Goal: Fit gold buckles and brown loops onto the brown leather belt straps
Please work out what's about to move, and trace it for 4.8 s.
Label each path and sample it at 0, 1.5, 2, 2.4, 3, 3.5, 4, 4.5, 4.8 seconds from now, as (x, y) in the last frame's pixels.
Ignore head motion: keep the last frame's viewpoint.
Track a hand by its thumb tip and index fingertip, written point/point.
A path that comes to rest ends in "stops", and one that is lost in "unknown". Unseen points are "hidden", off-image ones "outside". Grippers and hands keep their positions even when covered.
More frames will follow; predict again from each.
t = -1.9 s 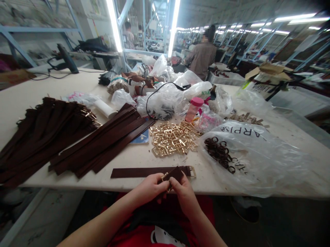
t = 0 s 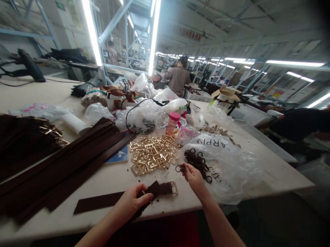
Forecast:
gold buckle: (144, 193) (146, 198) (139, 192) (142, 196) (143, 196) (145, 195) (151, 197) (153, 203) (158, 199)
brown leather loop: (181, 168) (181, 172) (154, 184) (155, 191) (153, 191) (150, 195) (155, 196) (154, 205) (151, 205)
left hand: (152, 195)/(147, 198) (154, 201)/(149, 202) (149, 192)/(145, 195) (151, 199)/(147, 200) (151, 198)/(147, 200) (144, 200)/(148, 186) (145, 202)/(149, 189) (147, 206)/(148, 194) (141, 218)/(149, 207)
right hand: (185, 167)/(181, 169) (183, 172)/(180, 167) (159, 183)/(157, 177) (158, 186)/(156, 175) (155, 187)/(151, 183) (154, 191)/(151, 192) (156, 194)/(151, 200) (152, 200)/(145, 199) (150, 207)/(151, 203)

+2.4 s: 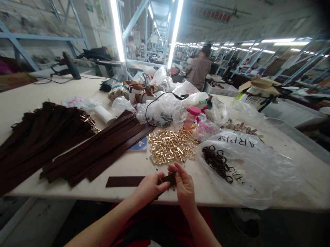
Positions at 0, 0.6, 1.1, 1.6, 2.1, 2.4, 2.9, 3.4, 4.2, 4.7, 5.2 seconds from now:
brown leather strap: (156, 191) (155, 192) (155, 189) (156, 189) (157, 192) (157, 194) (157, 202) (152, 208) (148, 212) (147, 214) (148, 218)
gold buckle: (161, 181) (161, 181) (164, 180) (169, 183) (172, 188) (176, 186) (178, 184) (185, 185) (183, 189) (184, 191) (182, 199)
brown leather loop: (174, 178) (171, 178) (169, 181) (173, 183) (172, 190) (170, 189) (170, 191) (172, 193) (170, 196) (171, 197) (170, 205)
left hand: (169, 184)/(165, 185) (169, 184)/(165, 185) (163, 184)/(166, 173) (165, 186)/(168, 175) (166, 190)/(166, 180) (161, 198)/(167, 191) (166, 195)/(166, 191) (168, 205)/(171, 203) (170, 204)/(169, 202) (165, 206)/(166, 205) (167, 214)/(171, 206)
right hand: (177, 174)/(174, 164) (174, 174)/(169, 170) (173, 177)/(170, 178) (174, 180)/(169, 185) (171, 185)/(164, 184) (169, 191)/(169, 188) (174, 186)/(169, 180) (175, 184)/(172, 182) (173, 191)/(172, 188) (175, 191)/(174, 190) (173, 200)/(172, 198)

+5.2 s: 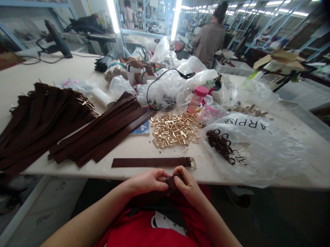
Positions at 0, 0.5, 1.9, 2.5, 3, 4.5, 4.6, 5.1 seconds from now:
brown leather strap: (152, 196) (153, 196) (149, 163) (144, 163) stops
gold buckle: (184, 178) (184, 181) (185, 158) (189, 160) (193, 162) stops
brown leather loop: (173, 183) (173, 182) (180, 159) (184, 160) (188, 162) stops
brown leather strap: hidden hidden (121, 133) (150, 155) (163, 165) (156, 175) stops
brown leather loop: hidden hidden hidden hidden (216, 138) (176, 156) (176, 158) (176, 165)
left hand: (170, 191)/(174, 184) (171, 186)/(170, 193) (129, 131)/(126, 129) (141, 160)/(149, 156) (170, 167)/(167, 167) (170, 166)/(170, 173) (170, 167)/(168, 175) (169, 171)/(168, 178)
right hand: (176, 179)/(175, 178) (178, 174)/(172, 172) (180, 156)/(181, 149) (186, 150)/(183, 146) (212, 141)/(209, 140) (175, 161)/(175, 153) (174, 163)/(174, 154) (180, 161)/(173, 157)

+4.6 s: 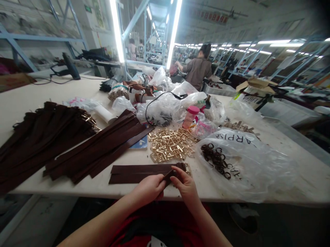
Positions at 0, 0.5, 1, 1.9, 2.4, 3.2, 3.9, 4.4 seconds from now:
brown leather strap: (155, 191) (156, 192) (156, 195) (153, 189) (154, 188) (144, 178) (145, 187) (146, 184)
brown leather loop: (173, 172) (174, 179) (171, 182) hidden hidden hidden hidden hidden
gold buckle: hidden hidden hidden hidden (176, 147) (176, 149) (161, 189) (164, 185)
left hand: (168, 181)/(166, 190) (167, 185)/(166, 193) (169, 187)/(170, 196) (164, 177)/(162, 185) (164, 179)/(162, 185) (154, 167)/(155, 172) (161, 171)/(159, 176) (160, 171)/(159, 176)
right hand: (172, 177)/(172, 168) (177, 175)/(171, 171) (174, 179)/(171, 175) (185, 153)/(185, 152) (175, 147)/(178, 148) (175, 148)/(176, 147) (158, 195)/(154, 185) (166, 183)/(159, 185)

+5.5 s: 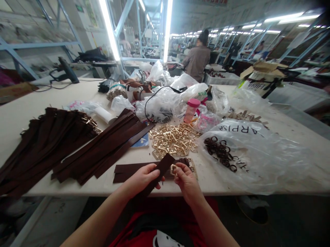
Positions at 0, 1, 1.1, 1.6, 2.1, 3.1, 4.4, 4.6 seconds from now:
brown leather strap: (151, 183) (162, 183) (161, 185) (158, 191) (156, 193) (155, 194) (155, 199) (155, 198)
gold buckle: (174, 170) (174, 172) (168, 176) (163, 181) (161, 183) (162, 184) (163, 188) (162, 187)
left hand: (163, 172)/(163, 174) (169, 185)/(167, 190) (170, 186)/(169, 188) (167, 186)/(165, 191) (165, 189)/(165, 193) (165, 186)/(163, 195) (166, 189)/(165, 200) (166, 190)/(165, 199)
right hand: (177, 169)/(177, 166) (177, 171)/(177, 169) (174, 173)/(174, 170) (176, 175)/(169, 178) (167, 184)/(166, 180) (168, 184)/(166, 179) (170, 189)/(167, 185) (169, 187)/(167, 184)

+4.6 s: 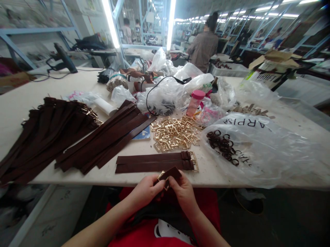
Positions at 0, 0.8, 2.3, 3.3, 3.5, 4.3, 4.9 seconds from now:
brown leather strap: (157, 189) (156, 189) (158, 182) (157, 180) (157, 180) (156, 185) (156, 187)
gold buckle: (163, 178) (165, 181) (163, 172) (164, 173) (165, 173) (167, 180) (174, 177)
brown leather loop: hidden hidden (226, 148) (171, 168) (170, 169) (170, 181) (166, 183)
left hand: (168, 181)/(166, 190) (169, 186)/(168, 188) (173, 175)/(169, 175) (168, 174)/(167, 179) (170, 174)/(168, 176) (165, 181)/(168, 169) (164, 189)/(168, 186)
right hand: (171, 178)/(168, 176) (170, 179)/(170, 175) (224, 148)/(221, 150) (175, 168)/(169, 163) (173, 169)/(169, 166) (171, 178)/(169, 175) (168, 180)/(173, 182)

